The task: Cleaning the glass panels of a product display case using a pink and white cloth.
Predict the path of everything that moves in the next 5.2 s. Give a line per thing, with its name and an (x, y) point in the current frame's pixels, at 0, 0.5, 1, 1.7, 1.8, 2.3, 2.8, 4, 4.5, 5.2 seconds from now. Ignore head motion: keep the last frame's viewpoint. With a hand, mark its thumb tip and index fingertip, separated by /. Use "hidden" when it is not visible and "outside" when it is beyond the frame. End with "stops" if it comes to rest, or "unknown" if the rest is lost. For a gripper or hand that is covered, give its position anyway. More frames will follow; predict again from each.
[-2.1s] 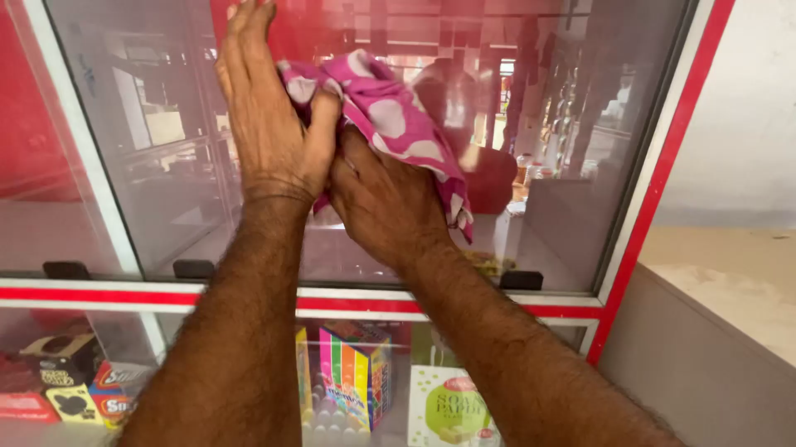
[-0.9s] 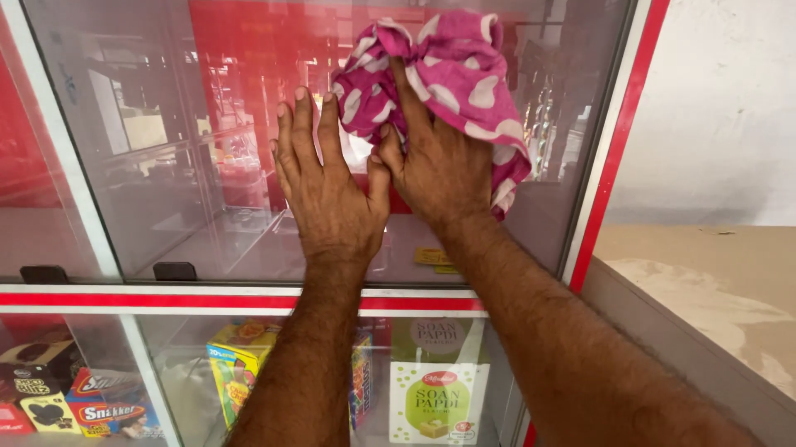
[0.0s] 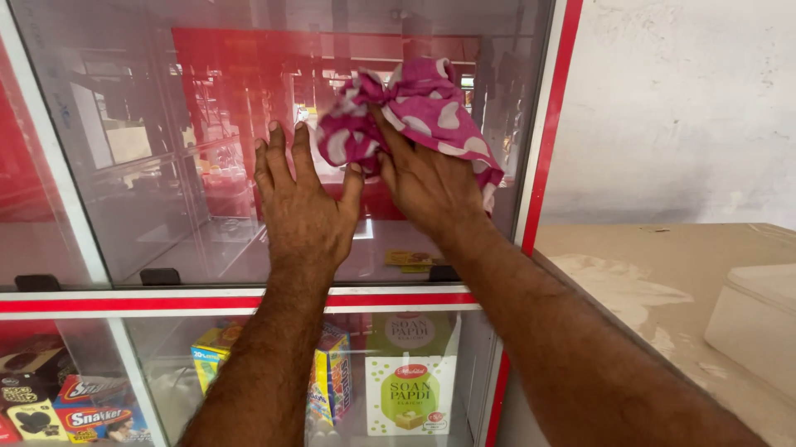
pink cloth with white polka dots: (413, 122) (403, 159) (345, 233) (328, 149) (329, 149) (331, 156) (321, 160) (311, 163) (320, 158) (292, 123)
left hand: (357, 171)/(296, 126) (355, 169)/(292, 126) (332, 178)/(280, 134) (295, 167)/(243, 130) (291, 165)/(246, 132) (278, 141)/(258, 135) (267, 142)/(237, 134) (262, 140)/(236, 138) (267, 127)/(229, 133) (263, 129)/(207, 121)
right hand: (380, 165)/(379, 116) (355, 189)/(360, 146) (310, 273)/(299, 250) (290, 197)/(299, 163) (291, 200)/(296, 159) (298, 211)/(288, 179) (291, 216)/(277, 170) (309, 171)/(286, 131) (261, 206)/(277, 126) (232, 172)/(231, 91)

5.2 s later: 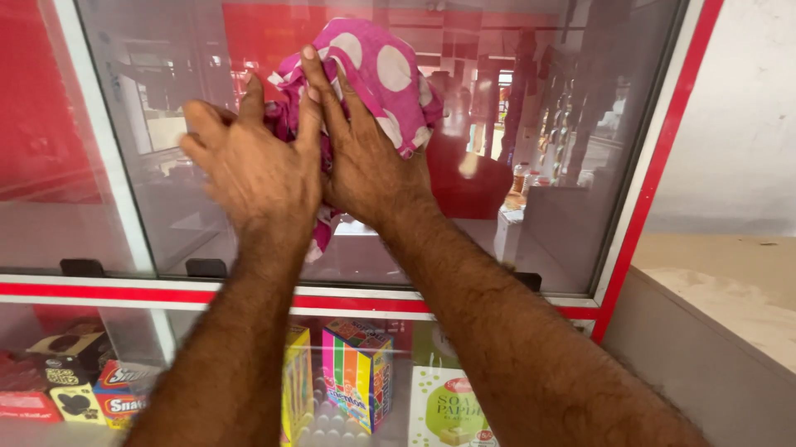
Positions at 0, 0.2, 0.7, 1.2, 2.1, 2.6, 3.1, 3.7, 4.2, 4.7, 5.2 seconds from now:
pink cloth with white polka dots: (354, 99) (352, 97) (304, 155) (356, 200) (390, 188) (358, 279) (387, 203) (416, 157) (403, 178) (410, 229) (371, 301)
left hand: (318, 106)/(254, 96) (323, 90)/(244, 84) (343, 127)/(238, 48) (338, 151)/(237, 69) (319, 152)/(244, 132) (307, 170)/(240, 142) (332, 194)/(259, 148) (357, 204)/(329, 140) (394, 233)/(347, 158) (354, 258)/(347, 202) (370, 272)/(416, 264)
right hand: (281, 157)/(288, 54) (267, 160)/(304, 64) (259, 252)/(256, 170) (319, 242)/(306, 182) (364, 204)/(358, 150) (360, 293)/(332, 256) (356, 261)/(337, 182) (387, 186)/(389, 120) (385, 218)/(358, 158) (405, 284)/(378, 205) (426, 311)/(426, 263)

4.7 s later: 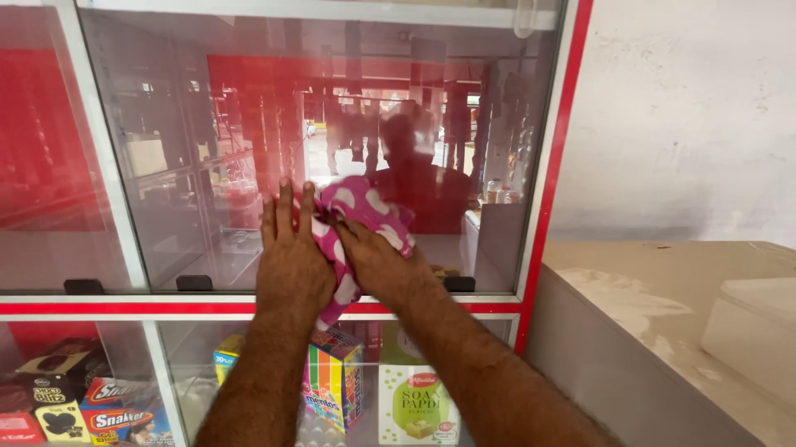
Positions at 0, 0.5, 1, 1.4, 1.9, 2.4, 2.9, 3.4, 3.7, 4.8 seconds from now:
pink cloth with white polka dots: (354, 230) (316, 273) (350, 295) (386, 325) (557, 386) (481, 443) outside hidden hidden (446, 345)
left hand: (313, 253)/(307, 210) (317, 257)/(355, 253) (311, 273)/(373, 252) (339, 312)/(391, 279) outside/(552, 335) outside/(481, 393) outside/(414, 422) unknown
right hand: (353, 272)/(330, 212) (340, 268)/(347, 243) (375, 310)/(382, 253) outside/(442, 375) outside/(561, 353) outside unknown

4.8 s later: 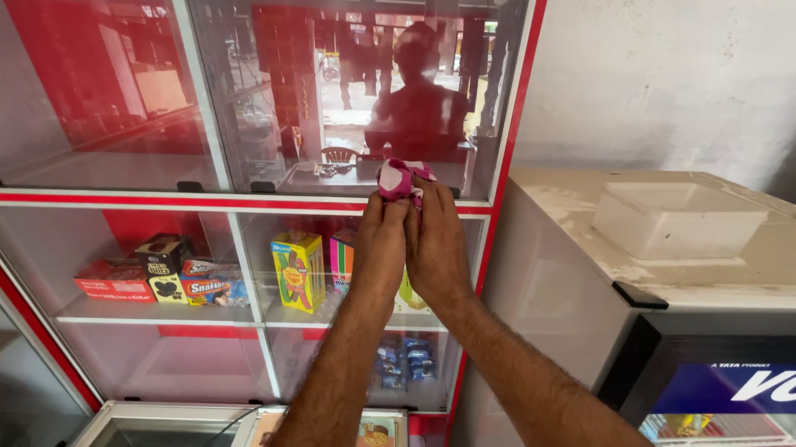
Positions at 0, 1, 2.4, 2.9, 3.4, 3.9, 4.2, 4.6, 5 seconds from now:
pink cloth with white polka dots: (403, 181) (412, 210) (424, 236) (396, 271) (369, 318) (363, 386) (383, 444) outside outside
left hand: (400, 198)/(407, 191) (387, 206)/(407, 205) (410, 235)/(409, 227) (374, 262)/(380, 252) (354, 319)/(340, 305) (354, 388)/(343, 372) outside/(359, 431) outside outside
right hand: (411, 204)/(412, 180) (416, 232)/(431, 196) (456, 234)/(462, 218) (426, 260)/(427, 252) (390, 315)/(390, 288) (391, 380)/(386, 358) (414, 439)/(406, 412) outside outside

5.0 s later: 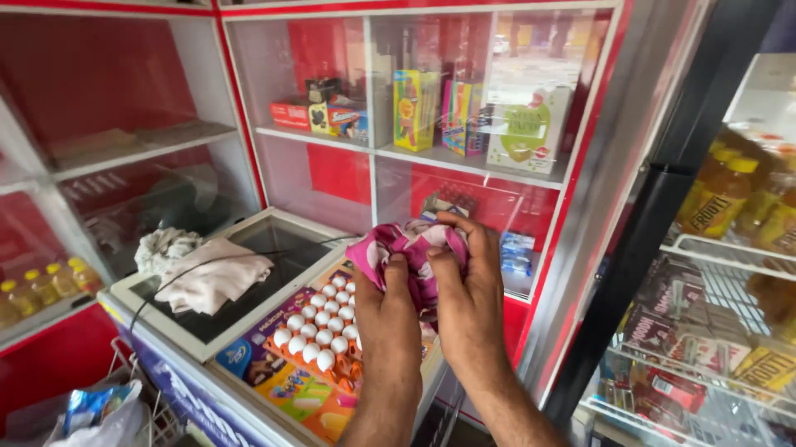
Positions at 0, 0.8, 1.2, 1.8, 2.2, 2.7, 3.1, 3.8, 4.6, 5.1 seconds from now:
pink cloth with white polka dots: (408, 257) (431, 225) (411, 195) (357, 122) (358, 98) (368, 74) (385, 53) (413, 49) (429, 30) (433, 21)
left hand: (395, 257)/(394, 243) (411, 225)/(418, 223) (402, 194)/(398, 184) (341, 122)/(372, 131) (341, 94)/(358, 96) (349, 69)/(343, 76) (377, 54)/(373, 50) (398, 50)/(386, 51) (404, 39)/(400, 26) (415, 38)/(416, 20)
right hand: (437, 245)/(439, 217) (470, 211)/(461, 188) (433, 188)/(439, 160) (366, 120)/(375, 95) (379, 101)/(373, 75) (386, 73)/(397, 55) (401, 61)/(405, 38) (428, 57)/(431, 33) (438, 55)/(437, 30) (439, 43)/(434, 23)

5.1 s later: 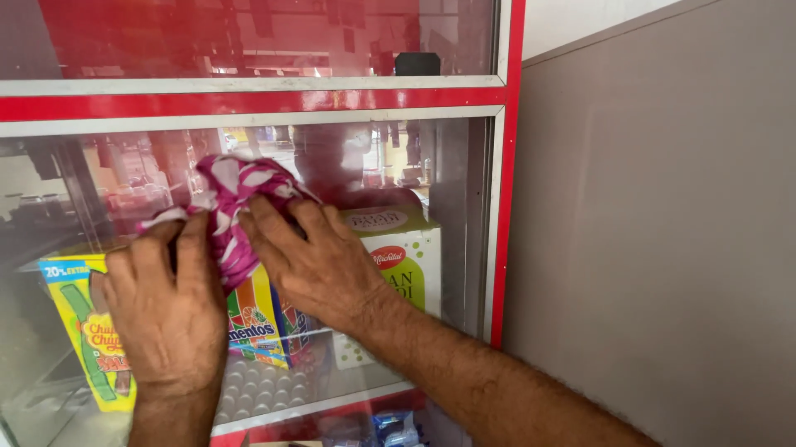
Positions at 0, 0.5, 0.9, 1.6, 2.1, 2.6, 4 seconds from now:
pink cloth with white polka dots: (243, 211) (263, 173) (267, 170) (261, 178) (274, 181) (270, 176) (265, 194)
left hand: (200, 253)/(194, 215) (268, 213)/(237, 156) (269, 218)/(240, 161) (268, 221)/(238, 172) (277, 233)/(244, 173) (282, 236)/(244, 167) (245, 257)/(227, 185)
right hand: (270, 254)/(247, 215) (297, 240)/(263, 186) (287, 250)/(262, 195) (282, 252)/(263, 199) (310, 252)/(273, 196) (307, 251)/(271, 191) (248, 265)/(267, 209)

